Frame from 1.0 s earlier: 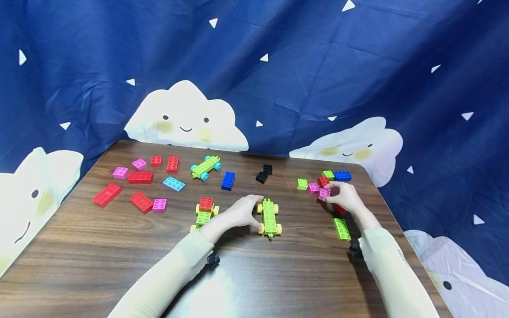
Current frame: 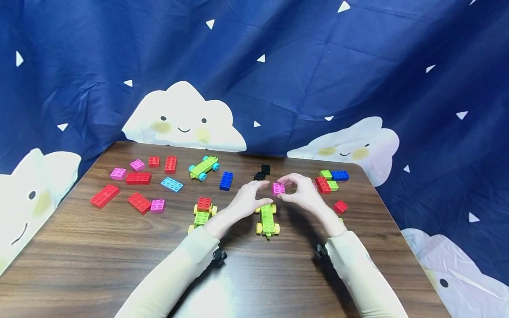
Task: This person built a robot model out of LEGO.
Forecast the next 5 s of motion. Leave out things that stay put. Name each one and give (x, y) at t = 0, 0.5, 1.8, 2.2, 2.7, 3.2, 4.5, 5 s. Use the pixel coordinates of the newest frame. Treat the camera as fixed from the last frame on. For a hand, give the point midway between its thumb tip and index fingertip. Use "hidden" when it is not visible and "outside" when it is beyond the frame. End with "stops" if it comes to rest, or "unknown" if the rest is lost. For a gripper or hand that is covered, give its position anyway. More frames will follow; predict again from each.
small pink square brick: (278, 188) (271, 196) (269, 202) (269, 204) (268, 206) stops
left hand: (277, 191) (277, 194) (274, 200) (274, 204) stops
right hand: (284, 188) (277, 196) (278, 203) (278, 205) stops

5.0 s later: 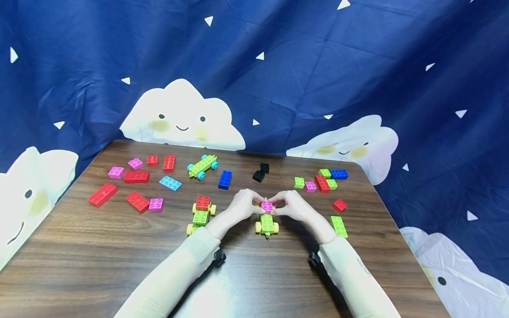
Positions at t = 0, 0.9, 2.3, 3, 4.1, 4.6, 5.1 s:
lime green rectangular brick: (339, 226) (339, 226) (339, 226) (339, 226) (339, 227) (335, 226) (313, 212)
right hand: (275, 206) (275, 207) (312, 198) (344, 216) (343, 226) (340, 224) (319, 211)

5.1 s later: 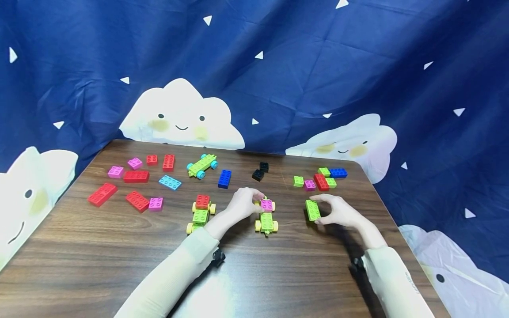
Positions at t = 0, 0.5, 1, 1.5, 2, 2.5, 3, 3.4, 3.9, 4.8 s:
lime green rectangular brick: (313, 210) (285, 203) (274, 207) (271, 208) (270, 207) stops
right hand: (318, 210) (291, 202) (280, 206) (277, 207) (276, 207) (275, 207) stops

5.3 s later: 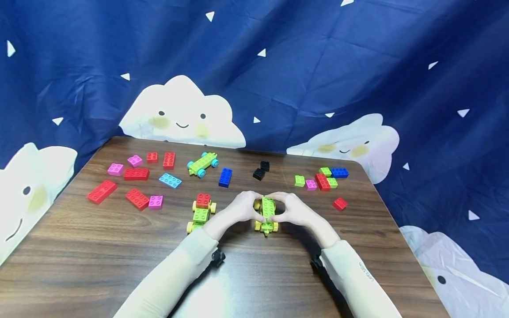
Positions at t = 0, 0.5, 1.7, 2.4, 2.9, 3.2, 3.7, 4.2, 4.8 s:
small red square brick: (340, 204) (340, 204) hidden (340, 203) (340, 204) (340, 204) (340, 204) (328, 198) (290, 186)
left hand: (271, 208) (271, 208) (273, 206) (273, 206) (272, 207) (272, 207) (272, 207) (273, 207) (277, 196)
right hand: (273, 207) (273, 206) (332, 191) (348, 201) (347, 204) (345, 203) (345, 204) (332, 198) (295, 186)

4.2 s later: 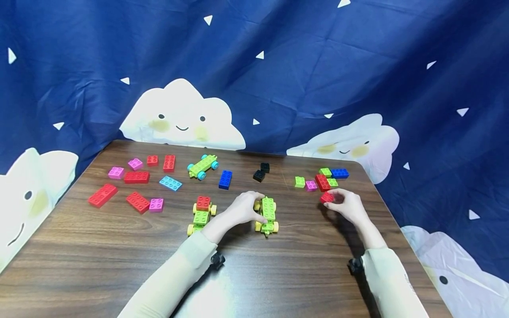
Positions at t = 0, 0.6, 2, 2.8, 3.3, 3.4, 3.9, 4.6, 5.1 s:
small red square brick: (328, 199) (289, 187) (269, 194) (269, 198) stops
left hand: (273, 208) (277, 198) (274, 192) (273, 196) stops
right hand: (332, 198) (295, 187) (279, 195) stops

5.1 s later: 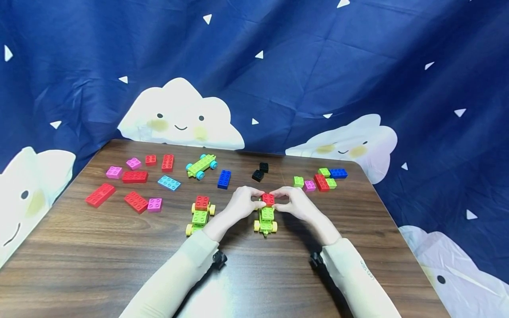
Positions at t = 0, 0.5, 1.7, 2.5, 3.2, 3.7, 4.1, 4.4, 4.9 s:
lime green rectangular brick: (268, 211) (268, 211) (268, 211) (268, 211) (268, 211) (268, 211) (268, 211) (271, 212) (286, 209)
small red square brick: (268, 200) (268, 200) (268, 201) (268, 200) (268, 200) (267, 200) (269, 200) (271, 200) (286, 198)
lime green car base with yellow wheels: (266, 219) (266, 219) (266, 219) (266, 219) (266, 219) (266, 219) (266, 219) (269, 220) (283, 217)
right hand: (277, 199) (277, 199) (277, 200) (277, 199) (275, 198) (273, 199) (274, 199) (276, 199) (291, 197)

